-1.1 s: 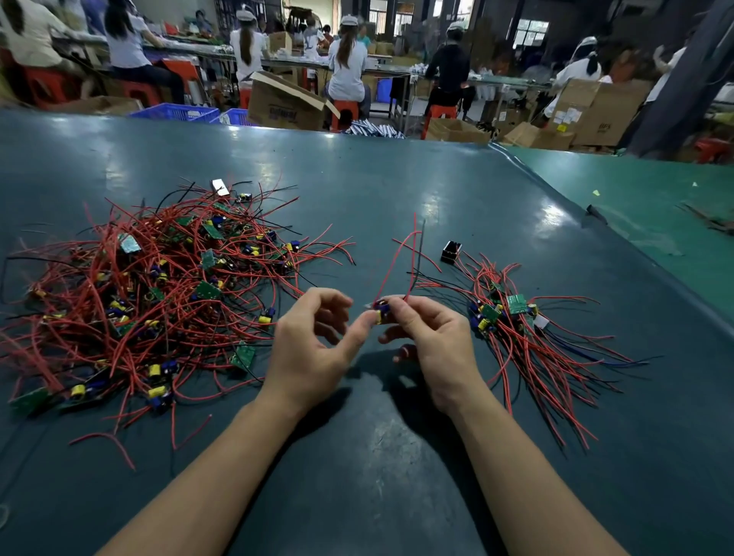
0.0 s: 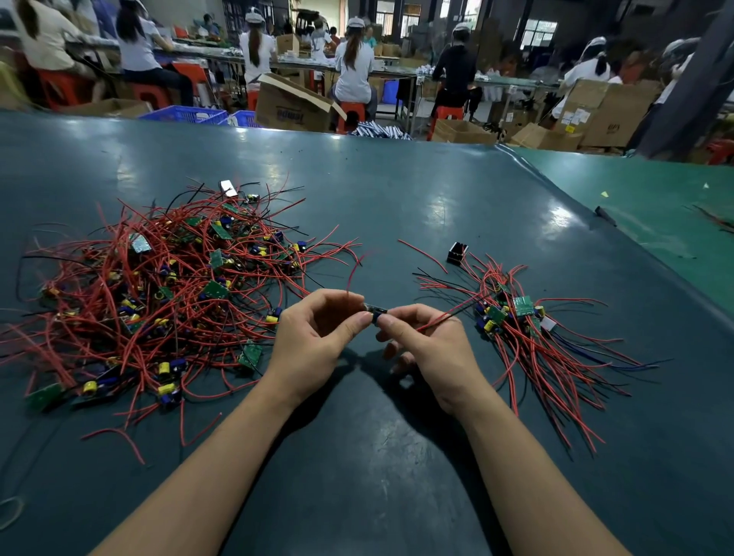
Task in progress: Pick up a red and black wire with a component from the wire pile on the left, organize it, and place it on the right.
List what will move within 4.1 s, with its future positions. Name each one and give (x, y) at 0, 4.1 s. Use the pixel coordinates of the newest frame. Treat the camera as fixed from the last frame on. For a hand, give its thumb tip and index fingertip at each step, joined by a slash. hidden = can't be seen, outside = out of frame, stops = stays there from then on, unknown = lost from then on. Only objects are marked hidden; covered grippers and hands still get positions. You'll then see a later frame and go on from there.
small circuit board with red and black wires: (376, 313) (367, 226)
right hand: (377, 322)/(381, 322) (382, 290)/(382, 297)

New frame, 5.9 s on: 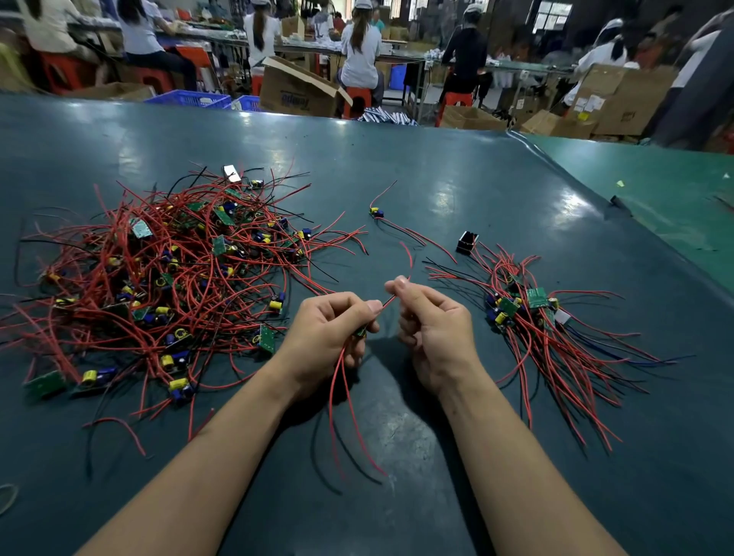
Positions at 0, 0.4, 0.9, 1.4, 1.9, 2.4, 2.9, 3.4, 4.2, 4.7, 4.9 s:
small circuit board with red and black wires: (359, 332) (358, 346) (359, 351) (361, 352) (340, 300) (363, 286) (376, 293) (347, 266) (373, 289) (399, 280) (506, 290)
left hand: (380, 302)/(372, 330) (383, 322)/(372, 346) (386, 329)/(373, 349) (388, 330)/(375, 350) (335, 272)/(345, 287) (361, 300)/(352, 283) (372, 308)/(348, 298) (343, 278)/(324, 267) (365, 297)/(352, 285) (358, 286)/(357, 271) (352, 288)/(358, 285)
right hand: (396, 282)/(387, 289) (419, 276)/(418, 285) (424, 280)/(434, 280) (429, 278)/(437, 283) (401, 275)/(381, 291) (376, 296)/(367, 290) (407, 274)/(405, 286) (465, 253)/(394, 269) (398, 275)/(374, 270) (395, 281)/(391, 281) (488, 273)/(475, 288)

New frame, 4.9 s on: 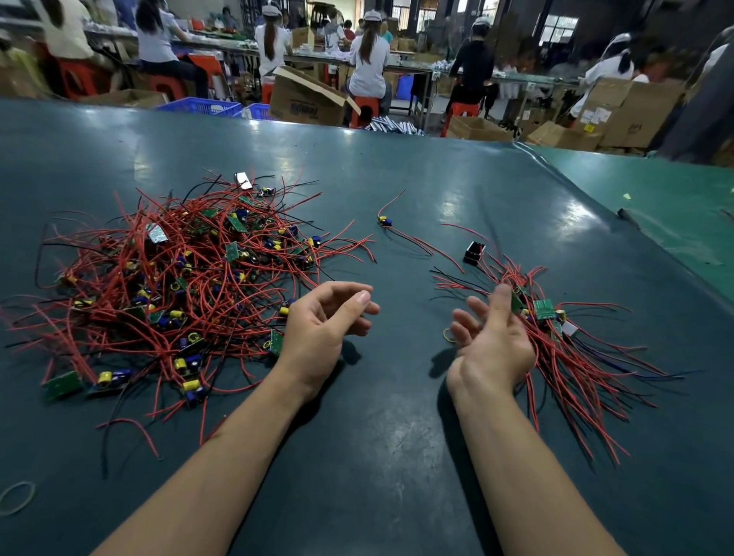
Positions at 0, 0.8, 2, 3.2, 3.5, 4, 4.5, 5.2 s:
small circuit board with red and black wires: (515, 302) (521, 327) stops
small circuit board with red and black wires: (276, 343) hidden hidden (376, 309) (373, 307) (369, 306) (350, 281) (367, 354)
left hand: (362, 296)/(368, 293) (275, 314)/(269, 302) (381, 319)/(392, 317) (384, 319)/(378, 303) (378, 314)/(375, 296) (369, 311)/(370, 293) (337, 286)/(343, 272) (387, 327)/(398, 345)
right hand: (497, 284)/(483, 298) (459, 289)/(445, 294) (391, 301)/(377, 291) (400, 296)/(397, 299) (422, 289)/(420, 297) (485, 289)/(482, 297) (431, 285)/(412, 294) (388, 314)/(376, 319)

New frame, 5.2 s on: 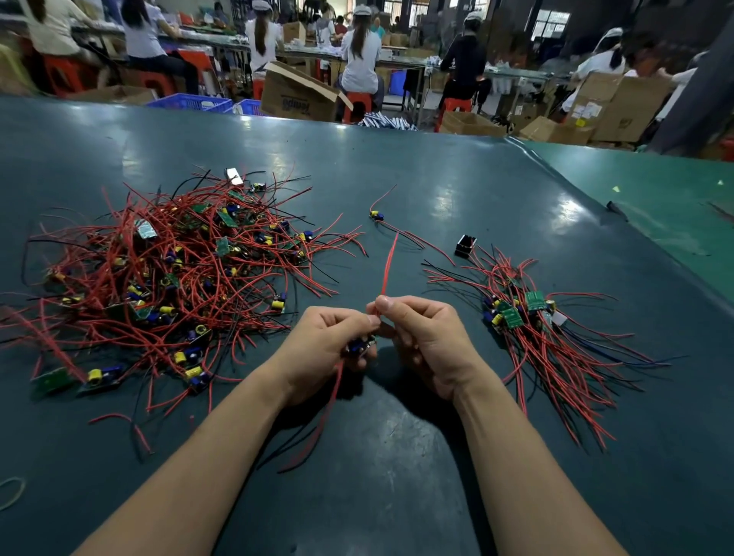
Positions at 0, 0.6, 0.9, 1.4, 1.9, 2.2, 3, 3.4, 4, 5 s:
small circuit board with red and black wires: (358, 345) (355, 360) (360, 359) (360, 366) (364, 338) (444, 265) (527, 294) stops
small circuit board with red and black wires: (278, 304) (278, 304) (278, 304) (278, 304) (278, 304) (278, 304) (279, 304) (286, 284) (398, 297) (369, 293)
left hand: (377, 318)/(388, 336) (375, 335)/(395, 356) (377, 333)/(394, 353) (380, 340)/(392, 362) (369, 303)/(381, 303) (289, 268)/(307, 274) (271, 302)/(265, 298) (284, 287)/(284, 275) (392, 313)/(374, 331) (361, 287)/(364, 299)
right hand: (379, 305)/(367, 311) (420, 283)/(420, 283) (420, 287)/(416, 279) (424, 282)/(427, 287) (361, 316)/(361, 336) (451, 260)/(442, 265) (455, 287)/(448, 285) (420, 286)/(414, 286) (403, 279)/(397, 282) (365, 302)/(365, 299)

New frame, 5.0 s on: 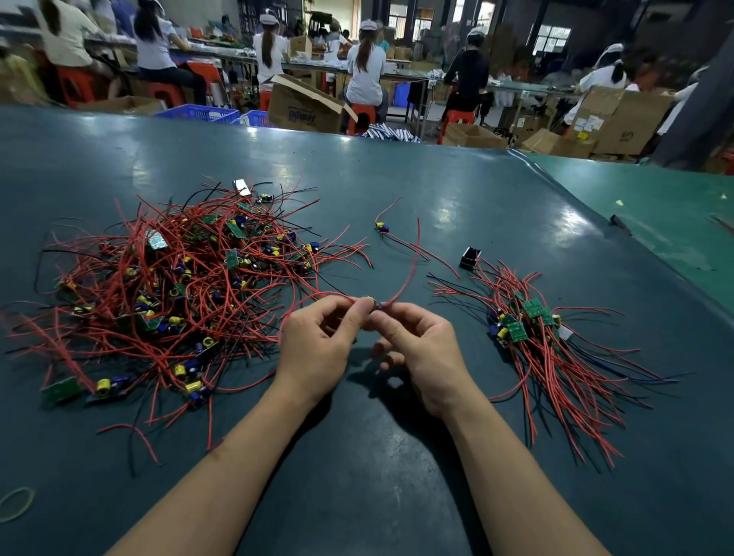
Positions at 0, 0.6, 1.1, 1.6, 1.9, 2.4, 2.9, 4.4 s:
small circuit board with red and black wires: (376, 306) (395, 228) (388, 239) stops
small circuit board with red and black wires: (206, 345) (206, 345) hidden hidden hidden (304, 254) (401, 320) (364, 329)
left hand: (369, 300)/(371, 312) (384, 325)/(380, 345) (385, 332)/(378, 344) (393, 342)/(386, 348) (391, 344)/(385, 350) (377, 356)/(375, 343) (370, 309)/(378, 297) (383, 327)/(377, 323)
right hand: (372, 316)/(372, 312) (392, 233)/(392, 228) (177, 323)/(208, 308) (205, 322)/(218, 302) (233, 328)/(223, 314) (307, 251)/(306, 241) (408, 304)/(393, 294) (399, 311)/(399, 294)

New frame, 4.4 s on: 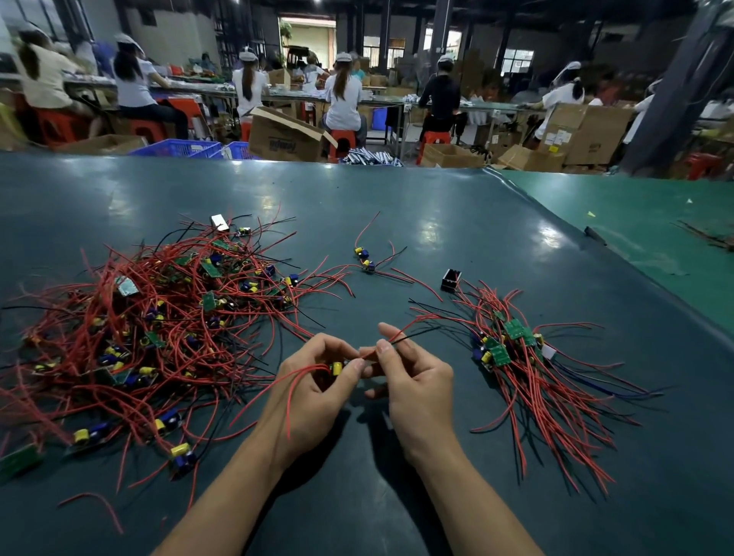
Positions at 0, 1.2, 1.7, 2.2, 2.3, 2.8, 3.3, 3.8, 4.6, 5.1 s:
small circuit board with red and black wires: (341, 368) (341, 358) (341, 357) (296, 334) (302, 337) (335, 411) (338, 409) (339, 410) (342, 405) (335, 403)
left hand: (362, 362)/(356, 359) (365, 365)/(355, 353) (361, 359)/(352, 348) (310, 331)/(303, 327) (298, 327)/(316, 329) (357, 369)/(375, 405) (365, 380)/(375, 415) (364, 382)/(376, 415) (363, 371)/(377, 406) (351, 352)/(376, 366)
right hand: (379, 344)/(378, 326) (366, 347)/(355, 348) (427, 323)/(415, 333) (467, 323)/(439, 332) (460, 312)/(418, 326) (357, 361)/(346, 365) (399, 329)/(399, 332) (412, 335)/(414, 331) (398, 331)/(400, 338) (333, 384)/(334, 403)

